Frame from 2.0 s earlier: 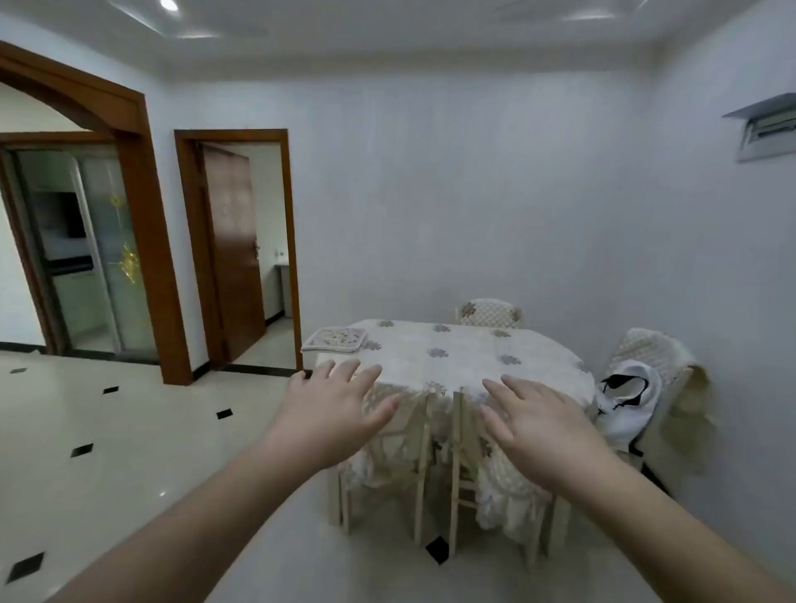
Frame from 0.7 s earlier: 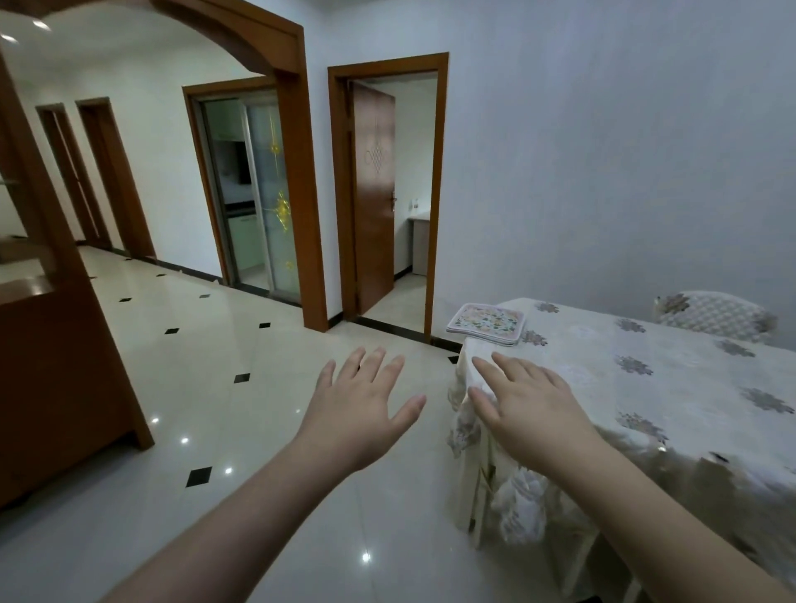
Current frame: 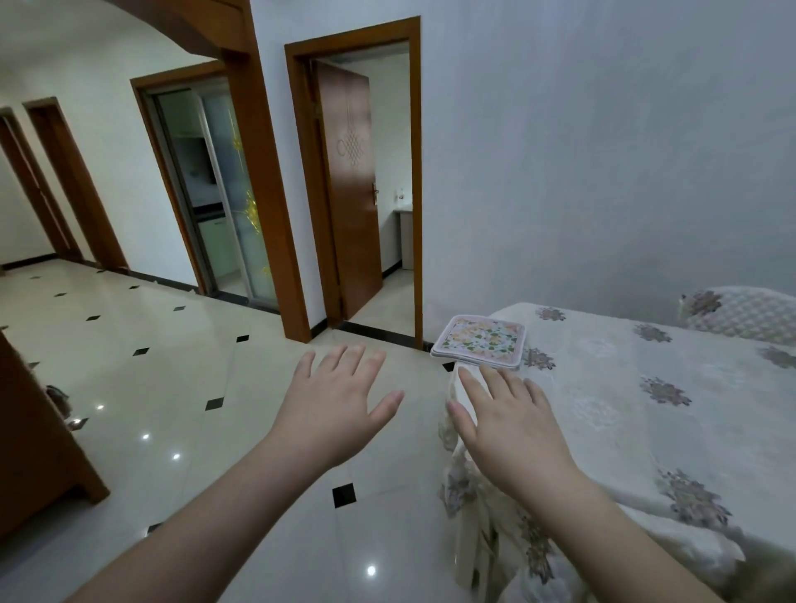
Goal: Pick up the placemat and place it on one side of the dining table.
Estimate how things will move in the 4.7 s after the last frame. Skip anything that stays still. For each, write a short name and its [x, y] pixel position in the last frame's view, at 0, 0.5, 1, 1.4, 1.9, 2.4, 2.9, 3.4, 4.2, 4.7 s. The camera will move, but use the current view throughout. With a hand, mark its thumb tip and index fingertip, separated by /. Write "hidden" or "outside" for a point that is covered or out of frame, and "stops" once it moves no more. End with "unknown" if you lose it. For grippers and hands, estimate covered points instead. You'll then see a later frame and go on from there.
left hand: [402, 382]/[385, 339] [351, 322]/[341, 300] [334, 286]/[332, 269] [363, 262]/[362, 253] [388, 248]/[387, 239] [382, 240]/[384, 231] [395, 235]/[400, 225] [444, 234]/[458, 232] [493, 272]/[510, 276] [483, 300]/[502, 307]
right hand: [458, 395]/[457, 356] [380, 323]/[391, 303] [358, 282]/[370, 268] [381, 261]/[392, 250] [402, 249]/[411, 240] [389, 239]/[401, 236] [403, 238]/[418, 240] [452, 252]/[465, 254] [492, 282]/[509, 288] [478, 308]/[491, 319]

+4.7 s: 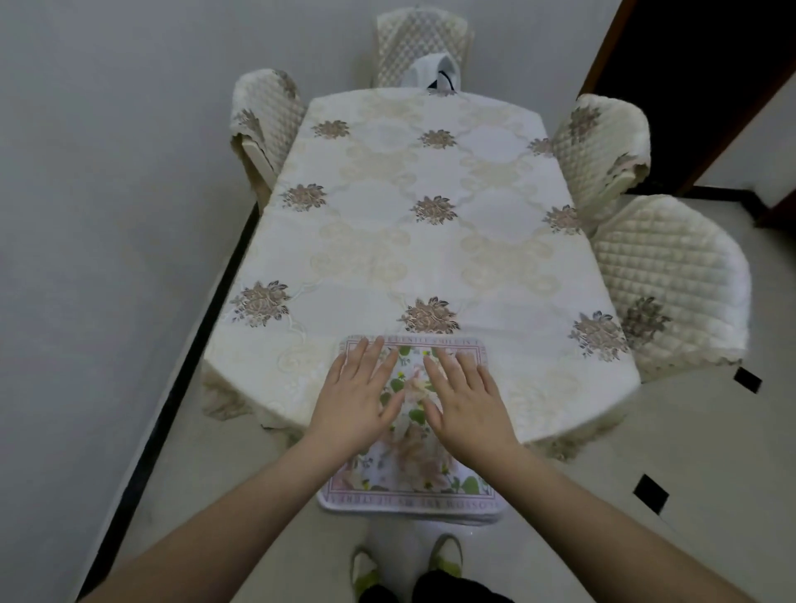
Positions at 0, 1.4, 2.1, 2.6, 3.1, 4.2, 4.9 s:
green-leaf and peach floral placemat: [412, 429] [415, 419] [414, 417] [465, 382] [600, 439] outside outside
left hand: [401, 388]/[392, 349] [349, 422]/[341, 381] [338, 407]/[340, 380] [371, 356]/[370, 308] [493, 380]/[497, 331] [791, 457]/outside outside
right hand: [428, 400]/[435, 372] [468, 429]/[484, 390] [486, 420]/[502, 383] [561, 410]/[591, 363] [730, 516]/[784, 463] outside outside

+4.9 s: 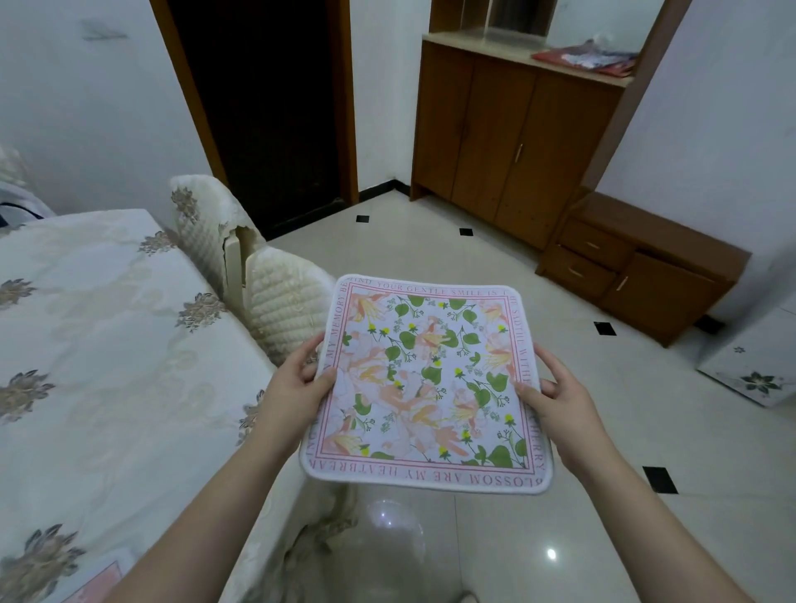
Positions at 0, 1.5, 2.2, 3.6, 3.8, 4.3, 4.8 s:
green-leaf and peach floral placemat: [427, 377] [367, 223] [295, 219] [209, 392] [202, 400] [203, 404] [207, 410]
left hand: [335, 369]/[328, 333] [312, 235]/[297, 219] [252, 246]/[227, 238] [232, 461]/[215, 481] [235, 459]/[226, 472] [238, 472]/[233, 475] [244, 471]/[237, 483]
right hand: [515, 385]/[527, 342] [415, 212]/[414, 193] [326, 200]/[313, 186] [181, 348]/[170, 350] [170, 355]/[160, 358] [174, 357]/[167, 367] [186, 364]/[173, 369]

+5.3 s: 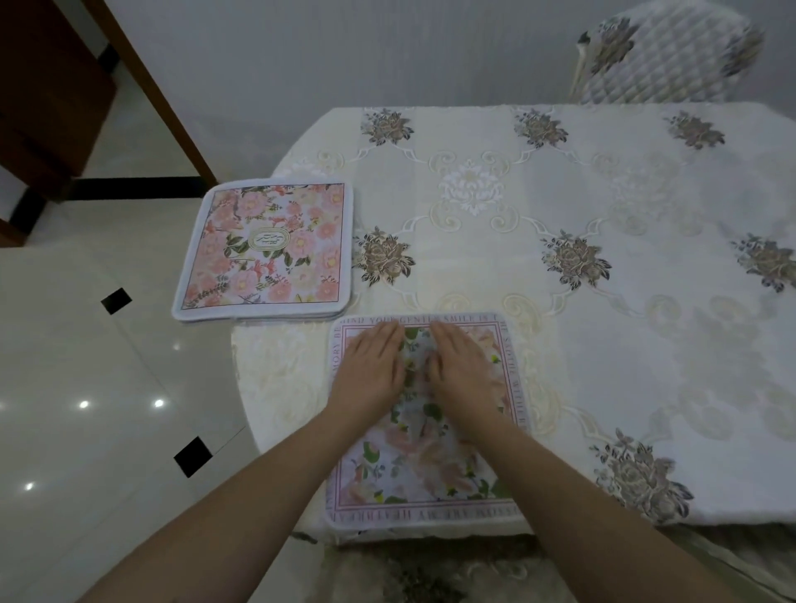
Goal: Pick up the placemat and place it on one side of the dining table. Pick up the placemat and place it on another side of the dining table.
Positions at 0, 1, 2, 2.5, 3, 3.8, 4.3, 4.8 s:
left hand: [399, 355]/[398, 330] [369, 357]/[356, 320] [403, 413]/[394, 373] [367, 421]/[356, 380] [402, 453]/[397, 410] [333, 489]/[322, 456] [204, 525]/[203, 496] outside
right hand: [433, 348]/[435, 319] [485, 343]/[497, 313] [428, 408]/[436, 371] [493, 422]/[504, 384] [416, 450]/[426, 412] [514, 480]/[521, 428] [375, 478]/[383, 444] outside/[36, 565]

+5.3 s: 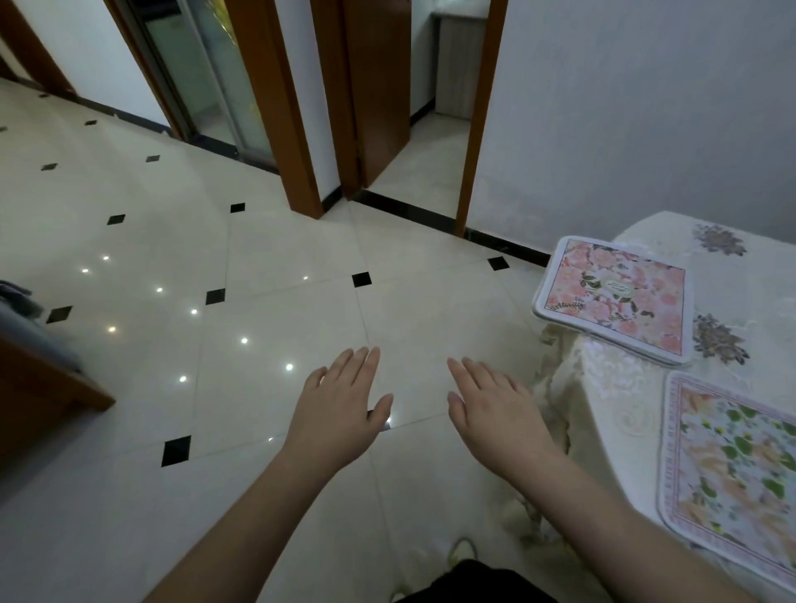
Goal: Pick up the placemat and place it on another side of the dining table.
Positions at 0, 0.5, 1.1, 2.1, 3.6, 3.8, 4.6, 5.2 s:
left hand: [390, 394]/[372, 354] [440, 304]/[425, 275] [404, 229]/[400, 208] [487, 164]/[495, 160] [610, 208]/[611, 228] [620, 226]/[629, 241] [604, 261]/[618, 277] [609, 266]/[630, 276]
right hand: [455, 398]/[460, 382] [478, 316]/[488, 308] [434, 233]/[445, 227] [513, 185]/[527, 192] [600, 230]/[617, 258] [586, 265]/[610, 280] [615, 278]/[633, 304] [609, 291]/[624, 311]

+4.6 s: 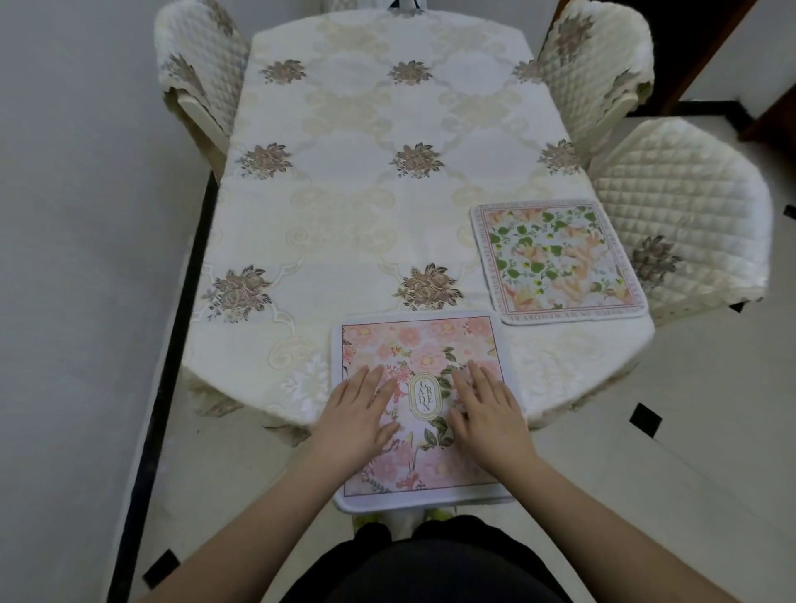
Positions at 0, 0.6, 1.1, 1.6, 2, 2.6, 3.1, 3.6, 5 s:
pink rose placemat: [425, 398] [425, 398] [425, 398] [429, 396] [408, 387] [285, 452] [84, 587] [75, 512] [52, 290]
left hand: [393, 425]/[381, 398] [383, 415]/[383, 383] [373, 416]/[364, 392] [368, 394]/[345, 351] [327, 390]/[310, 367] [173, 510]/[148, 481] outside outside outside
right hand: [451, 405]/[456, 371] [454, 404]/[454, 377] [461, 401]/[484, 366] [500, 383]/[498, 361] [492, 371]/[485, 342] [376, 403]/[368, 366] [176, 518]/[157, 478] [171, 452]/[164, 413] [115, 284]/[126, 256]

